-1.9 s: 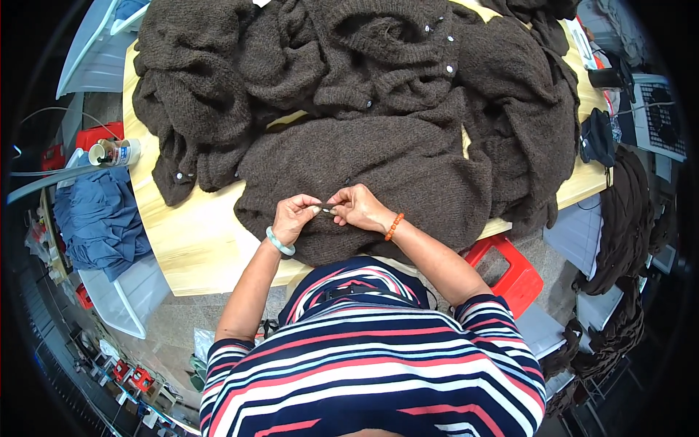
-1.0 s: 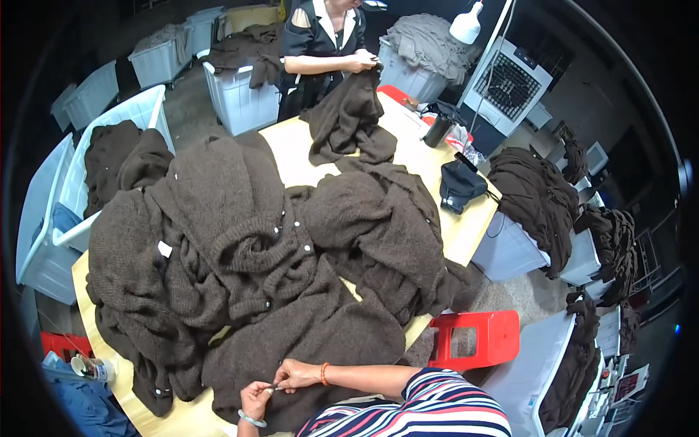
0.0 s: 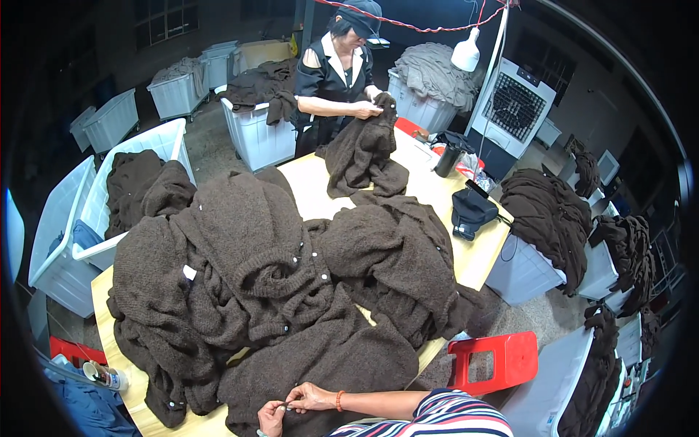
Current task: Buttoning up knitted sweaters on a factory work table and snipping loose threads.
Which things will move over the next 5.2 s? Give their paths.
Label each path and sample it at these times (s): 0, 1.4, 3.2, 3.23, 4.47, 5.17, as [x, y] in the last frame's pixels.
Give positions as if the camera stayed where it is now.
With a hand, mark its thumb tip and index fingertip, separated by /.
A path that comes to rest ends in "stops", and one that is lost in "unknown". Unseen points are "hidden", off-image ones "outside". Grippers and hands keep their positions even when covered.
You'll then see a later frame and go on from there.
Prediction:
dark brown knitted cardigan: [319, 366] [307, 373] stops
left hand: [284, 407]/[285, 402] [290, 410]/[289, 408] [289, 414]/[290, 412] [289, 414]/[290, 412] [309, 406]/[298, 390] [302, 406]/[299, 405]
right hand: [289, 405]/[289, 406] [294, 404]/[292, 402] [294, 408]/[294, 409] [295, 408]/[294, 409] [306, 401]/[303, 399] [301, 393]/[305, 397]

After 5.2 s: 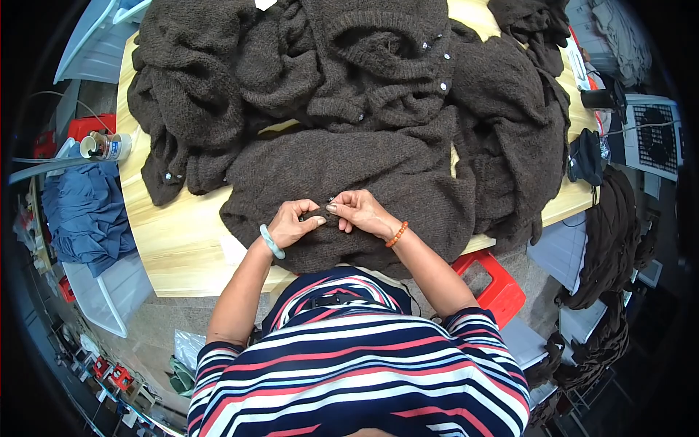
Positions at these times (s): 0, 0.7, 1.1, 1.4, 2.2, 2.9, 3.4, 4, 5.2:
dark brown knitted cardigan: [349, 186] [352, 190] [361, 186] [368, 188] [373, 182] [369, 184] [367, 182] [363, 184] [264, 181]
left hand: [321, 222]/[319, 218] [314, 222]/[317, 216] [324, 177]/[324, 169] [315, 179]/[313, 173] [317, 194]/[314, 197] [313, 201]/[316, 198] [313, 199]/[317, 198] [323, 204]/[325, 203] [358, 200]/[356, 184]
right hand: [330, 206]/[332, 212] [334, 224]/[334, 218] [330, 219]/[329, 213] [324, 213]/[324, 205] [326, 204]/[326, 194] [328, 210]/[328, 201] [331, 207]/[326, 200] [342, 215]/[338, 210] [513, 217]/[527, 212]

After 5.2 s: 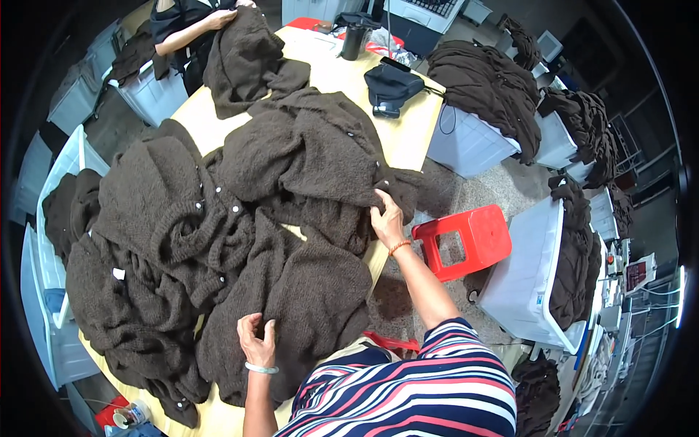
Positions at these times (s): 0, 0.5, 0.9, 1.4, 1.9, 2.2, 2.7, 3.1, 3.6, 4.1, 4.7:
dark brown knitted cardigan: [306, 158] [292, 231] [288, 257] [296, 269] [297, 277] [290, 285] [293, 277] [280, 263] [283, 267] [284, 284] [276, 318]
left hand: [270, 325]/[257, 319] [277, 346]/[271, 330] [250, 388]/[244, 375] [269, 380]/[262, 368] [236, 384]/[244, 366] [226, 400]/[230, 383] [289, 380]/[278, 369] [244, 351]/[243, 346] [284, 326]/[281, 307] [241, 387]/[232, 391] [251, 394]/[249, 396]
right hand: [369, 207]/[373, 190] [290, 398]/[275, 388] [275, 315]/[257, 307] [268, 241]/[260, 241] [274, 225]/[269, 219] [280, 300]/[273, 288] [337, 308]/[324, 304] [262, 276]/[273, 277] [303, 314]/[289, 299] [336, 262]/[322, 252] [321, 300]/[314, 287]

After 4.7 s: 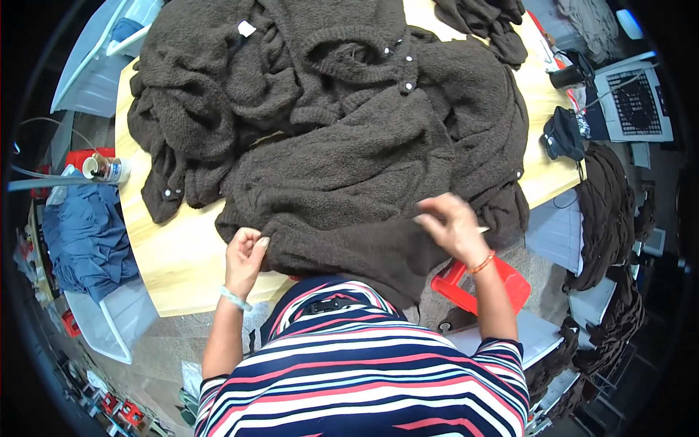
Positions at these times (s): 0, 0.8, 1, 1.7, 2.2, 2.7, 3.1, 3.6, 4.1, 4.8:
dark brown knitted cardigan: [349, 197] [346, 192] [354, 187] [348, 181] [365, 183] [371, 185] [361, 193] [348, 190] stops
left hand: [266, 240]/[261, 240] [213, 247]/[212, 244] [250, 219]/[246, 213] [242, 176]/[242, 161] [232, 188]/[244, 166] [271, 203]/[280, 182] [288, 223]/[273, 203] [289, 221]/[279, 209] [298, 233]/[293, 222] [293, 227]/[295, 225]
right hand: [421, 224]/[425, 209] [512, 211]/[502, 202] [471, 162]/[467, 154] [437, 121]/[439, 103] [312, 159]/[299, 142] [489, 137]/[481, 119] [458, 192]/[461, 174] [352, 197]/[348, 187] [342, 231]/[337, 220] [304, 228]/[308, 229]

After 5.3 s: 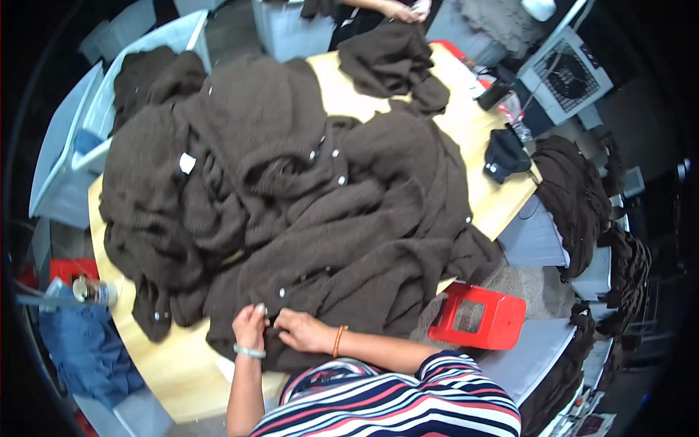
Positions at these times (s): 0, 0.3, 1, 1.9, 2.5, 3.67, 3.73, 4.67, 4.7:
left hand: [263, 309]/[260, 306] [270, 319]/[267, 318] [273, 321]/[272, 325] [269, 327]/[271, 323] [272, 327]/[274, 326] [272, 327]/[274, 326] [271, 329]/[275, 328] [294, 331]/[294, 324] [292, 330]/[293, 324]
right hand: [283, 334]/[279, 326] [283, 331]/[276, 322] [284, 326]/[279, 315] [284, 328]/[279, 317] [290, 329]/[284, 323] [290, 329]/[286, 326] [290, 331]/[285, 329] [300, 334]/[294, 328] [299, 334]/[294, 328]

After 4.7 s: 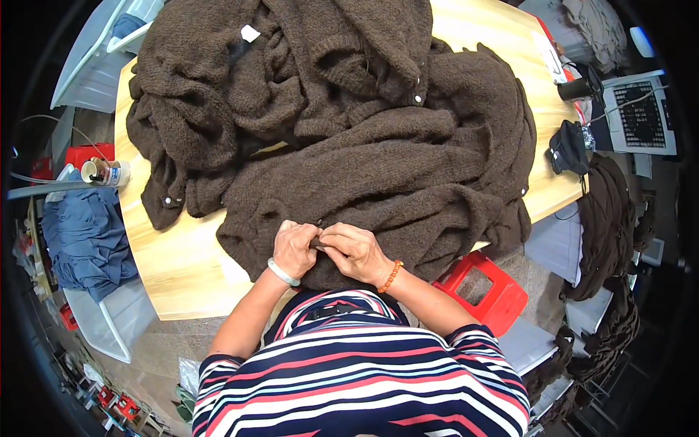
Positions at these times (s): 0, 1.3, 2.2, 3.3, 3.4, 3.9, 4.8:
dark brown knitted cardigan: [366, 197] [374, 188] [389, 182] [366, 193] stops
left hand: [317, 241]/[320, 234] [315, 211]/[314, 207] [317, 226]/[316, 218] [313, 228]/[315, 226] [313, 230]/[314, 227] [312, 230]/[312, 229] [311, 237]/[311, 232]
right hand: [326, 247]/[323, 239] [322, 236]/[322, 225] [326, 225]/[324, 215] [334, 231]/[327, 224] [334, 231]/[327, 226] [333, 231]/[326, 227] [332, 237]/[330, 231]

